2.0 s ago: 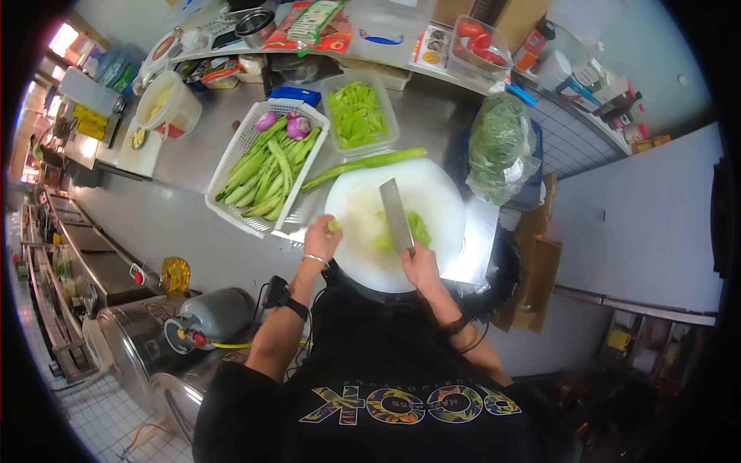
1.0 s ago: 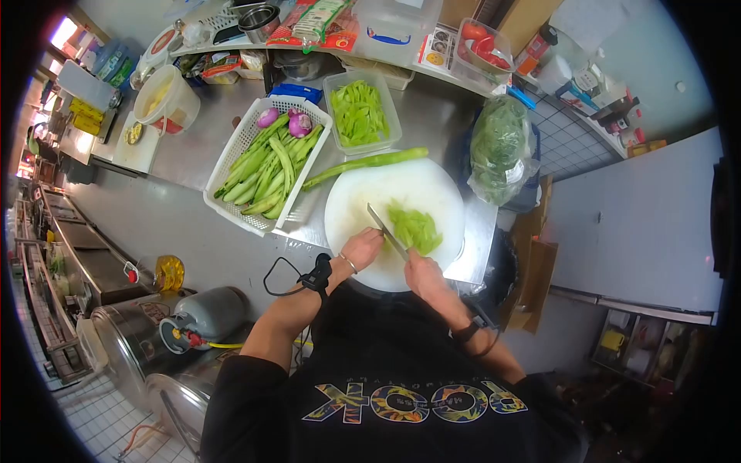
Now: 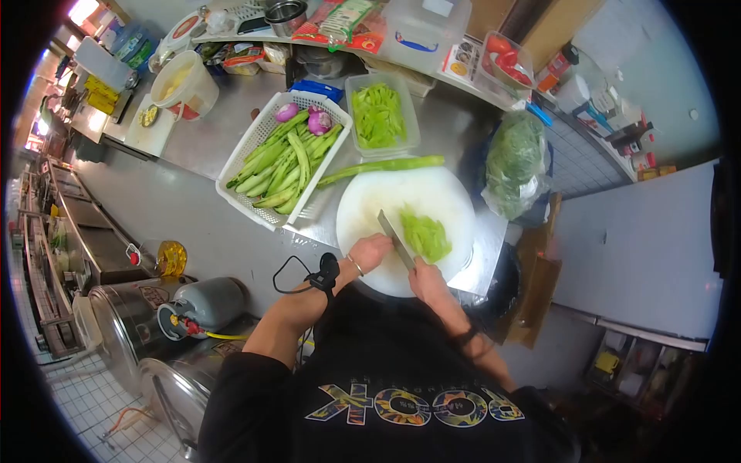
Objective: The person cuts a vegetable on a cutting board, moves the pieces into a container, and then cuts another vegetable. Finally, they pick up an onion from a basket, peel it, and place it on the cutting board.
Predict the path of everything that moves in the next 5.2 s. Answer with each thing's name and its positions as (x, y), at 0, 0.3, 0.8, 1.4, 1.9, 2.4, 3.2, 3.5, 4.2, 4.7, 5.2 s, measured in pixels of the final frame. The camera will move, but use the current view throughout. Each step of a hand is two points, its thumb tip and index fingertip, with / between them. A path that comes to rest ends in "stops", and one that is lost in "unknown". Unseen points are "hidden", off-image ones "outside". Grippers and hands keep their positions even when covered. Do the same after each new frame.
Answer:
steel cleaver: (395, 238) (396, 237) (419, 226) (475, 262) (423, 244) (422, 212) (460, 235) (420, 220) (460, 249) (460, 237) (459, 239)
long green celtuce stalk: (381, 166) (381, 166) (381, 166) (381, 166) (381, 166) (381, 166) (381, 166) (381, 166) (380, 170) (387, 221) (388, 221)
pile of celtuce slices: (426, 235) (426, 235) (426, 235) (426, 235) (418, 226) (411, 209) (378, 115) stops
left hand: (385, 251)/(390, 247) (385, 251)/(391, 248) (390, 205)/(421, 212) (396, 212)/(388, 187) (431, 253)/(419, 220) (431, 223)/(415, 192) (418, 209)/(412, 189) (430, 209)/(422, 187) (397, 174)/(401, 162) (417, 245)/(426, 239) (425, 248)/(435, 243)
right hand: (414, 269)/(416, 265) (409, 273)/(414, 269) (422, 257)/(427, 267) (469, 280)/(466, 288) (413, 277)/(409, 277) (414, 254)/(417, 251) (457, 258)/(455, 265) (415, 248)/(416, 247) (457, 280)/(463, 281) (471, 271)/(475, 269) (469, 279)/(471, 276)

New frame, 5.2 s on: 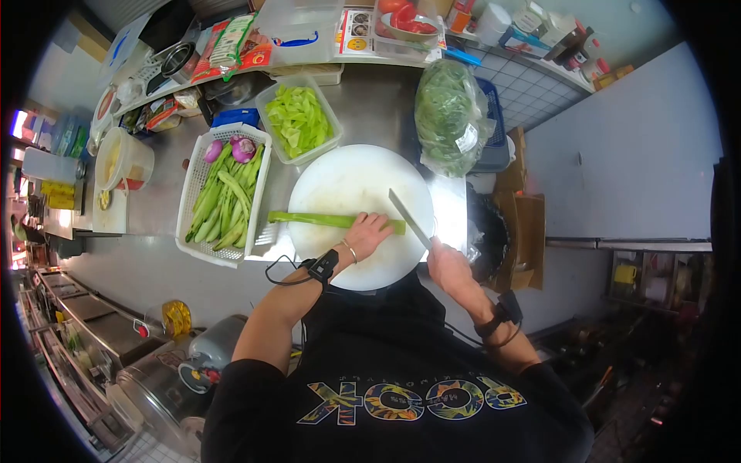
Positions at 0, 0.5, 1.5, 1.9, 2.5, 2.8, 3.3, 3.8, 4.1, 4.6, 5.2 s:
steel cleaver: (409, 218) (407, 226) (406, 223) (393, 221) (370, 220) (360, 215) (337, 220) (321, 219) (344, 215) (342, 224) (325, 223)
long green celtuce stalk: (337, 221) (338, 220) (340, 221) (334, 221) (331, 220) (326, 219) (321, 221) (307, 221) (322, 224) (331, 233) (320, 234)
left hand: (381, 235)/(389, 228) (390, 238)/(399, 230) (380, 239)/(392, 228) (373, 240)/(387, 229) (355, 241)/(366, 230) (345, 239)/(354, 229) (325, 240)/(332, 226) (309, 237)/(318, 226) (309, 231)/(314, 221) (321, 238)/(325, 229) (310, 241)/(314, 236)
right hand: (431, 254)/(434, 251) (431, 262)/(433, 255) (430, 258)/(433, 252) (416, 252)/(419, 249) (402, 251)/(400, 244) (392, 244)/(392, 240) (369, 246)/(369, 241) (347, 241)/(350, 236) (368, 242)/(372, 235) (371, 248)/(373, 243) (355, 250)/(359, 246)

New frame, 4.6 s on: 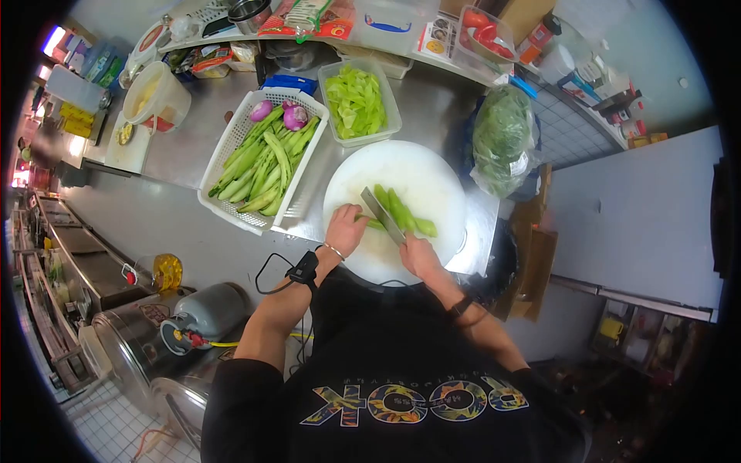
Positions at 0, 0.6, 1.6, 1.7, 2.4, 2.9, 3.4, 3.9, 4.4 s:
steel cleaver: (382, 215) (367, 211) (385, 223) (385, 224) (371, 234) (373, 227) (369, 239) (370, 232) (364, 240)
long green celtuce stalk: (370, 222) (358, 221) (366, 240) (366, 240) (368, 241) (367, 241) (364, 240) (359, 248) (365, 251)
left hand: (360, 224)/(366, 217) (347, 225)/(352, 220) (353, 243)/(365, 236) (355, 245)/(364, 238) (358, 243)/(365, 239) (359, 246)/(365, 242) (357, 251)/(363, 246) stops
right hand: (406, 245)/(407, 242) (392, 244)/(395, 241) (405, 254)/(408, 249) (405, 255)/(408, 250) (398, 265)/(401, 261) (394, 256)/(398, 253) (394, 268)/(398, 266) (391, 260)/(395, 258) (386, 269)/(390, 267)

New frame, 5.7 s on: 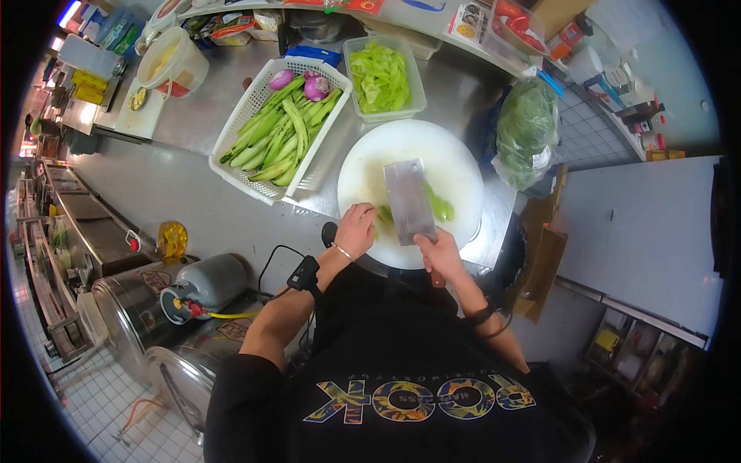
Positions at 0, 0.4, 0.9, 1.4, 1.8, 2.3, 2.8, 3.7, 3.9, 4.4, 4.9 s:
steel cleaver: (409, 201) (456, 201) (557, 264) (560, 315) (454, 218) (392, 217) (385, 215) (426, 198) (426, 198) (384, 213) (395, 206)
small celtuce chunk: hidden hidden hidden hidden hidden hidden hidden (381, 194) (380, 189) (357, 209) (384, 211)
left hand: (371, 224)/(379, 215) (381, 222)/(385, 220) (515, 261)/(517, 250) (541, 266)/(540, 247) (369, 228)/(374, 222) (375, 226)/(381, 220) (375, 227)/(380, 224) (384, 204)/(380, 197) (385, 197)/(377, 190) (362, 211)/(354, 208) (381, 221)/(386, 214)
right hand: (415, 238)/(420, 239) (453, 237)/(457, 240) (540, 293)/(539, 297) (542, 324)/(539, 328) (462, 259)/(462, 257) (420, 246)/(424, 244) (409, 244)/(413, 242) (432, 236)/(436, 232) (428, 236)/(433, 234) (401, 243)/(407, 241) (414, 238)/(420, 236)

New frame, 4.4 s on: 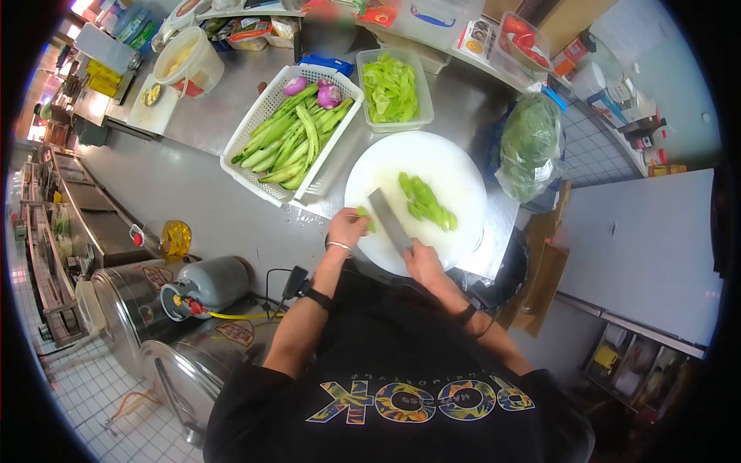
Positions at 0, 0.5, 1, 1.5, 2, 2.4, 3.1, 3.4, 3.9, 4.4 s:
steel cleaver: (389, 220) (400, 214) (395, 216) (395, 212) (404, 205) (454, 202) (406, 210) (403, 212) (393, 211) (392, 211)
small celtuce chunk: (364, 215) (389, 218) (392, 218) (390, 219) hidden hidden hidden hidden hidden hidden
small celtuce chunk: hidden hidden hidden hidden hidden (406, 182) (395, 221) (397, 222) (393, 219) (391, 219)
left hand: (368, 217)/(360, 214) (386, 227)/(392, 221) (388, 224)/(389, 221) (386, 226)/(385, 224) (385, 222)/(389, 219) (393, 182)/(402, 176) (389, 216)/(382, 214) (386, 223)/(391, 221) stops
right hand: (405, 250)/(411, 248) (417, 245)/(423, 244) (420, 252)/(422, 249) (415, 246)/(419, 243) (416, 240)/(423, 236) (445, 240)/(449, 236) (420, 242)/(425, 240) (423, 244)/(426, 243) (416, 240)/(419, 237) (413, 240)/(415, 236)

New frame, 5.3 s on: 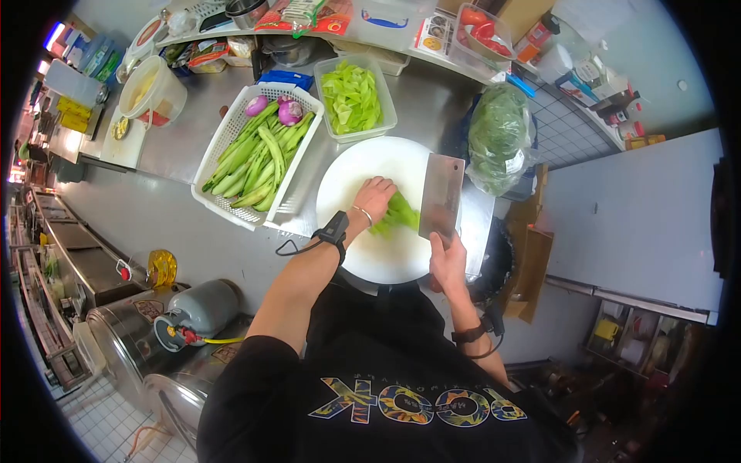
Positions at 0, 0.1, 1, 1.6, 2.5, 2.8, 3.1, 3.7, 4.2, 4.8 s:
steel cleaver: (441, 197) (441, 198) (378, 215) (372, 219) (365, 220) (368, 218) (440, 199) (413, 206) (378, 214) (377, 217)
small celtuce chunk: (393, 194) (390, 192) (375, 235) (375, 233) (367, 233) hidden hidden hidden hidden hidden
small celtuce chunk: hidden hidden hidden hidden hidden hidden (397, 201) (346, 181) (370, 234) (374, 227)
left hand: (385, 199)/(394, 189) (380, 200)/(388, 190) (364, 236)/(373, 228) (363, 236)/(370, 231) (360, 241)/(366, 237) (359, 240)/(365, 236) (388, 203)/(398, 193) (351, 194)/(345, 184) (368, 232)/(367, 239) (364, 239)/(373, 229)
right hand: (434, 236)/(438, 229) (434, 235)/(438, 230) (397, 247)/(402, 242) (397, 251)/(401, 245) (387, 250)/(391, 248) (385, 249)/(392, 246) (433, 239)/(439, 237) (416, 241)/(421, 236) (393, 246)/(399, 244) (395, 249)/(399, 246)

